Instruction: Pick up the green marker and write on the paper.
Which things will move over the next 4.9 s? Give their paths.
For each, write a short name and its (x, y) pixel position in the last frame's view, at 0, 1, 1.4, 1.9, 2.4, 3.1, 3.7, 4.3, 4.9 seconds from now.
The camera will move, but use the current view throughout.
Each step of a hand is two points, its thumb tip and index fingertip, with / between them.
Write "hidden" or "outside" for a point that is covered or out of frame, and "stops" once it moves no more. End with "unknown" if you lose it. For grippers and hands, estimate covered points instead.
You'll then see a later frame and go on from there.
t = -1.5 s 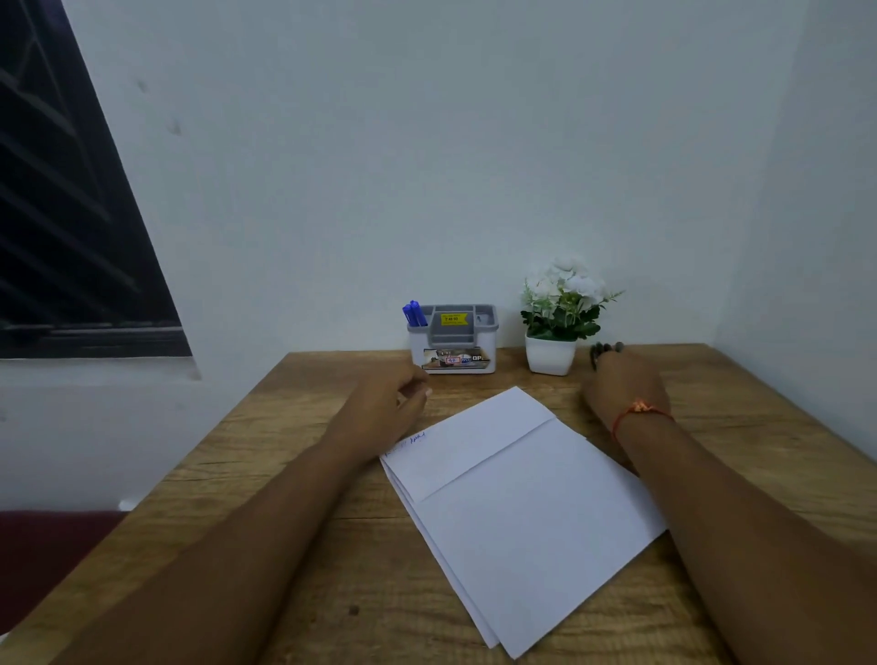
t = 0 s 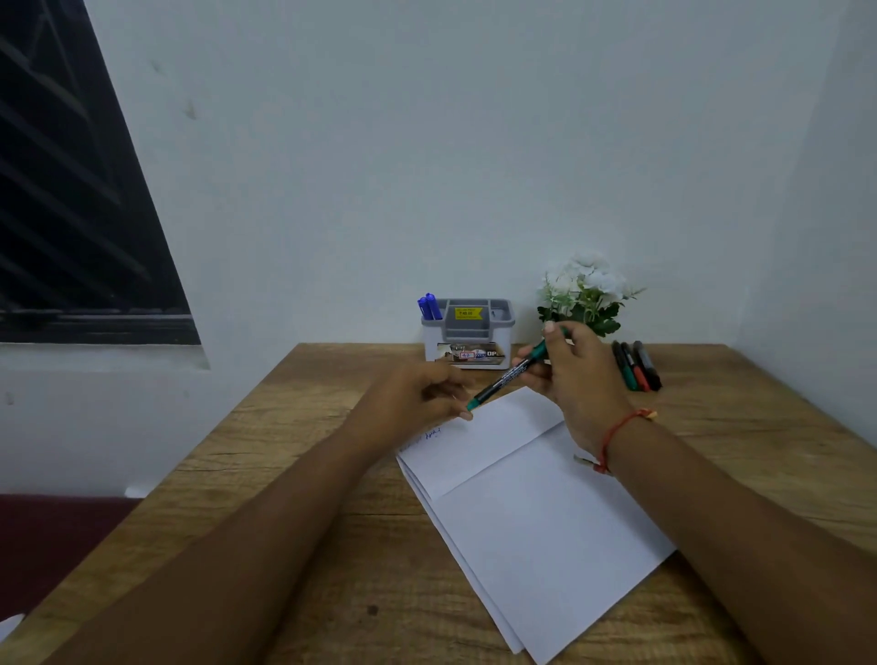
green marker: (513, 373) (464, 347) (477, 361) (469, 364) (498, 380) (495, 392) (494, 394) (496, 392) (503, 389)
green marker cap: (543, 348) (455, 340) (434, 347) (430, 401) (438, 398) stops
left hand: (466, 410)/(474, 380) (449, 344)/(459, 332) (413, 337)/(420, 338) (417, 412)/(422, 398) (443, 450)/(453, 422) stops
right hand: (549, 323)/(540, 325) (457, 349)/(441, 349) (490, 364)/(477, 388) (492, 376)/(474, 369) (461, 394)/(457, 410) (461, 423)/(459, 420) (459, 424)/(460, 426) (462, 421)/(463, 423) (468, 413)/(476, 428)

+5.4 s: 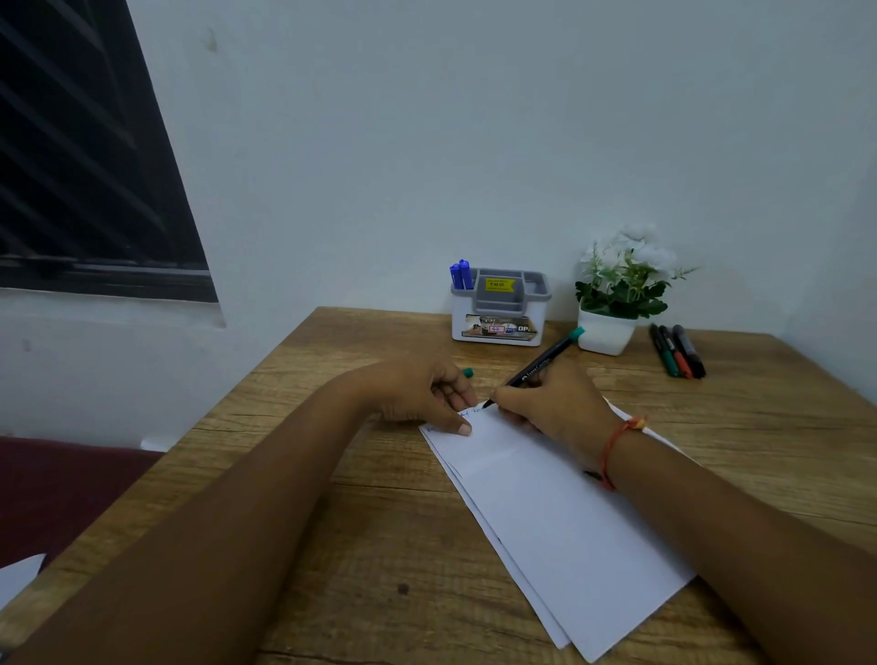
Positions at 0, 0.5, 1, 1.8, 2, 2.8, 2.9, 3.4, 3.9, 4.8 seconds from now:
green marker: (536, 366) (535, 366) (536, 366) (541, 364) (552, 362) (542, 367) (542, 367) (541, 365) (553, 359) (550, 344)
green marker cap: (467, 372) (467, 372) (469, 372) (469, 371) (469, 372) hidden hidden hidden hidden (454, 354)
left hand: (470, 428)/(477, 400) (470, 426)/(477, 399) (469, 429)/(475, 390) (470, 428)/(476, 392) (471, 428)/(475, 393) (470, 428)/(475, 394) (469, 429)/(475, 394) (471, 428)/(477, 393) (472, 429)/(477, 395) (449, 359)/(460, 347)
right hand: (496, 393)/(506, 398) (496, 394)/(507, 396) (498, 394)/(506, 398) (504, 391)/(511, 399) (511, 385)/(515, 402) (504, 391)/(510, 401) (505, 390)/(510, 400) (504, 391)/(509, 400) (518, 384)/(519, 396) (545, 333)/(527, 337)

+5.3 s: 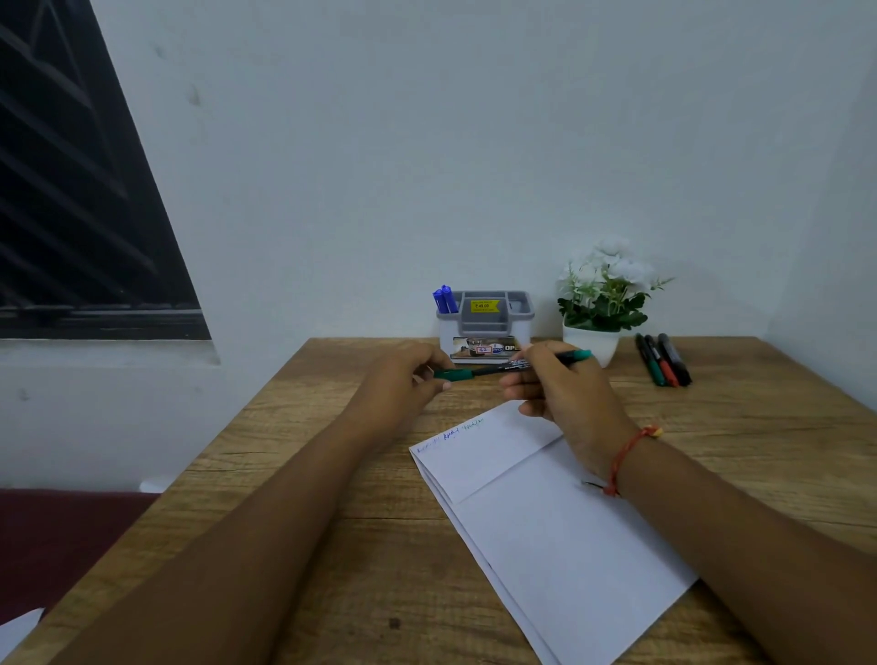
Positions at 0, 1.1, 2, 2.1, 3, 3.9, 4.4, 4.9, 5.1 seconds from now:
green marker: (523, 365) (555, 316) (537, 291) (531, 289) (520, 300) stops
green marker: (650, 361) (650, 361) (650, 361) (650, 361) (650, 361) (650, 361) (650, 361) (618, 380) (611, 388)
green marker cap: (454, 374) (523, 358) (549, 274) (539, 273) (520, 295) stops
green marker cap: (656, 374) (656, 374) (656, 374) (656, 374) (656, 374) (656, 374) (656, 374) (618, 390) (610, 395)
left hand: (447, 382)/(453, 364) (473, 371)/(470, 362) (454, 372)/(442, 347) (455, 372)/(444, 348) (468, 384)/(460, 358) (472, 392)/(464, 376) (472, 393)/(466, 384) (474, 396)/(467, 391) (474, 396)/(468, 392)
right hand: (526, 345)/(513, 356) (525, 340)/(509, 349) (551, 281)/(552, 262) (545, 282)/(538, 262) (645, 334)/(660, 344) (649, 368)/(660, 368) (652, 387)/(643, 374) (616, 387)/(598, 377) (629, 384)/(588, 381)

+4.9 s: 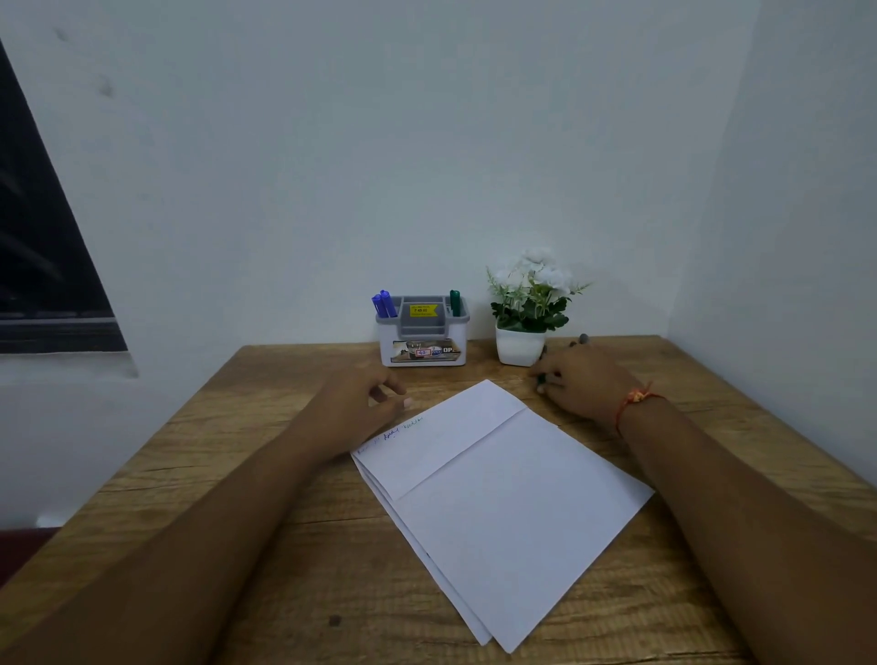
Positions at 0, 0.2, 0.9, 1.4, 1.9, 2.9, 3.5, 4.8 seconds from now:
green marker: (543, 376) (537, 384) (512, 341) (454, 371) (441, 374) (460, 371) (459, 339) (473, 369)
green marker cap: (541, 384) (534, 389) (509, 309) (432, 367) (418, 370) (385, 384) (394, 399) (360, 411)
left hand: (412, 396)/(406, 392) (413, 397)/(407, 394) (409, 381)/(407, 377) (423, 362)/(425, 362) (412, 365)/(416, 359) (387, 388)/(389, 382) (390, 400)/(385, 392) (418, 434)/(416, 419)
right hand: (543, 383)/(528, 375) (554, 380)/(519, 379) (517, 311)/(507, 286) (440, 387)/(443, 366) (440, 372)/(440, 368) (463, 371)/(455, 375) (421, 414)/(446, 330) (449, 354)/(450, 358)

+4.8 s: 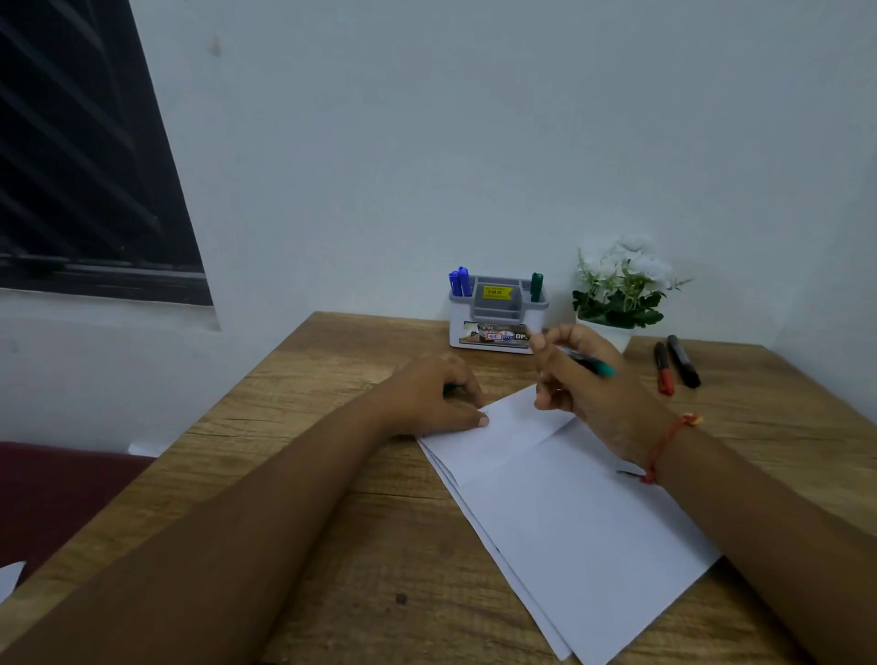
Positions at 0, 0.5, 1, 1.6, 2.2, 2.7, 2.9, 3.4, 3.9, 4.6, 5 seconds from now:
green marker: (575, 357) (557, 378) (544, 379) (543, 378) (548, 373) (542, 378) (544, 372) (542, 370) (546, 368) (545, 369) (555, 366)
right hand: (536, 339)/(532, 344) (516, 370)/(506, 384) (506, 406)/(501, 400) (508, 403)/(504, 405) (510, 397)/(510, 406) (508, 401)/(506, 402) (508, 398)/(512, 409) (503, 397)/(508, 405) (505, 391)/(518, 412) (504, 391)/(515, 402) (518, 391)/(523, 406)

